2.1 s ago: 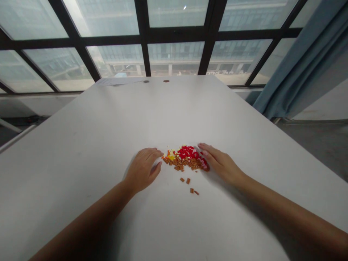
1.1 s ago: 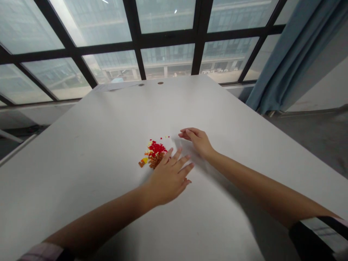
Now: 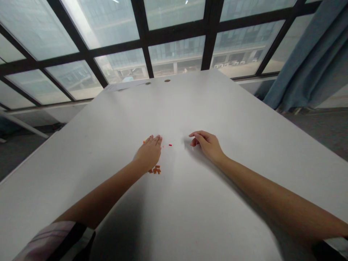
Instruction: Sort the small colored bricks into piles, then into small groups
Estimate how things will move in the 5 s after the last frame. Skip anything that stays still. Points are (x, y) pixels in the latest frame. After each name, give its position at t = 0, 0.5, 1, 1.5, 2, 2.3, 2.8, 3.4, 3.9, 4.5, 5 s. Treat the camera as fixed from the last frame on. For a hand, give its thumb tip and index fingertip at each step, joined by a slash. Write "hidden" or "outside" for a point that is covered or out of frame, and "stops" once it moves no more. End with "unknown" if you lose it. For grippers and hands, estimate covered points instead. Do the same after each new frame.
pile of small colored bricks: (151, 156) (144, 152) (139, 148) (137, 147) (136, 150) (137, 147) (133, 153) (134, 149) stops
left hand: (159, 147)/(163, 139) (179, 160)/(180, 146) (163, 160)/(160, 144) (151, 154)/(154, 143) (169, 145)/(166, 134) (160, 132)/(157, 125) (149, 145)/(147, 138) (144, 154)/(150, 145) (130, 133)/(137, 134) (140, 134)/(144, 135) (126, 143)/(130, 139)
right hand: (193, 133)/(189, 137) (194, 133)/(190, 137) (192, 134)/(189, 138) (193, 135)/(189, 138) (191, 137)/(187, 141) (190, 139)/(187, 142) (189, 141)/(185, 144) stops

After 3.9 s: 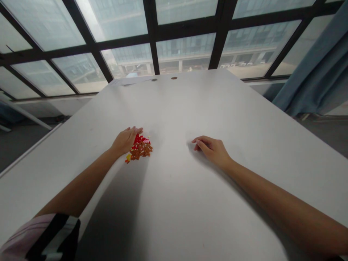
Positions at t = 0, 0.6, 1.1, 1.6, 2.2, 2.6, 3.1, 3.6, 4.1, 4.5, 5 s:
left hand: (136, 129)/(142, 131) (146, 131)/(149, 133) (132, 140)/(135, 136) (140, 154)/(126, 138) (135, 138)/(139, 132) (139, 136)/(141, 130) (143, 140)/(146, 132) (147, 146)/(150, 138) (149, 151)/(152, 141) (150, 153)/(153, 147) (150, 155)/(153, 151)

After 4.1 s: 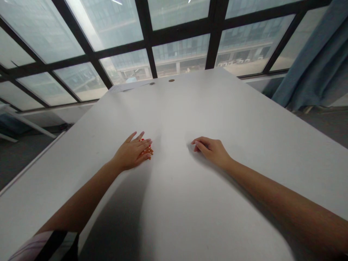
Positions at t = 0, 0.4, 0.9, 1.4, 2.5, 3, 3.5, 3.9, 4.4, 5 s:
left hand: (150, 154)/(153, 144) (151, 156)/(154, 150) (151, 158)/(155, 154) (155, 166)/(160, 164) (174, 148)/(172, 137) (178, 149)/(173, 136) (179, 149)/(173, 136) (180, 150)/(172, 136) (169, 143)/(170, 135) (148, 165)/(147, 137)
right hand: (195, 142)/(191, 145) (196, 142)/(191, 145) (195, 142)/(191, 145) (197, 143)/(192, 146) (195, 146)/(194, 137) (195, 146)/(194, 137) (193, 147)/(194, 136) (193, 147)/(192, 137) (200, 143)/(193, 141) (206, 138)/(200, 138)

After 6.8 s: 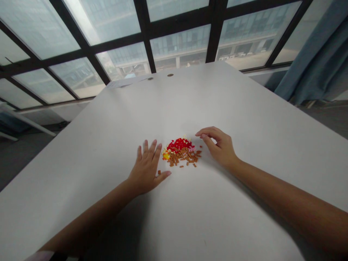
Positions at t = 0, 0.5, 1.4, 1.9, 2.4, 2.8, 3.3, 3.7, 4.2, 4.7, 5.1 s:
left hand: (169, 171)/(159, 145) (180, 152)/(171, 133) (170, 158)/(176, 149) (170, 154)/(172, 153) (169, 153)/(170, 153) (170, 155)/(171, 154) (170, 155)/(171, 154) (169, 154)/(171, 153) (163, 147)/(166, 146) (166, 152)/(174, 146) (166, 153)/(174, 146)
right hand: (202, 135)/(196, 137) (192, 138)/(185, 134) (186, 154)/(177, 146) (190, 149)/(181, 146) (188, 154)/(179, 152) (189, 150)/(183, 148) (190, 150)/(184, 149) (190, 150)/(185, 149) (190, 150)/(184, 147) (190, 149)/(184, 146) (188, 150)/(179, 149)

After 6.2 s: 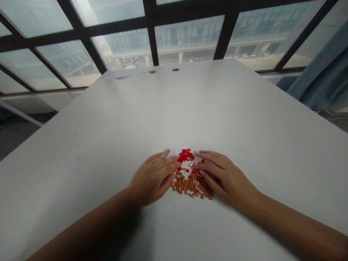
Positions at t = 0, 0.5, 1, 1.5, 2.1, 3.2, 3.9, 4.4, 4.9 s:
left hand: (171, 173)/(180, 166) (171, 173)/(180, 166) (171, 173)/(180, 167) (171, 174)/(180, 167) (172, 174)/(180, 168) (169, 170)/(179, 163) (171, 174)/(179, 171) (178, 175)/(180, 155) (174, 173)/(179, 160)
right hand: (202, 170)/(193, 168) (199, 170)/(196, 169) (201, 169)/(195, 168) (201, 170)/(197, 168) (201, 169)/(200, 170) (196, 168)/(184, 159) (201, 172)/(188, 168) (200, 165)/(190, 166) (200, 155)/(189, 155)

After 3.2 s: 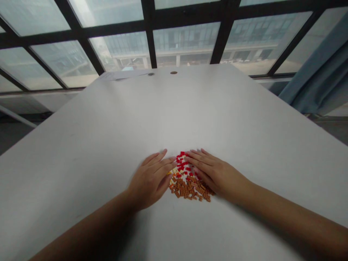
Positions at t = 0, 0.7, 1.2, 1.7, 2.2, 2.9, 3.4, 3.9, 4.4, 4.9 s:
left hand: (168, 172)/(178, 164) (170, 176)/(178, 173) (177, 177)/(179, 157) (173, 174)/(178, 162) (165, 168)/(173, 163) (165, 171)/(174, 166) (167, 171)/(174, 170) (163, 167)/(168, 166) (162, 166)/(167, 165) (156, 164)/(162, 164)
right hand: (195, 170)/(183, 161) (200, 173)/(187, 170) (199, 167)/(189, 168) (199, 157)/(188, 157) (204, 158)/(194, 158) (201, 171)/(193, 170) (206, 189)/(197, 186) (206, 187)/(198, 186) (201, 185)/(196, 184) (171, 170)/(170, 171)

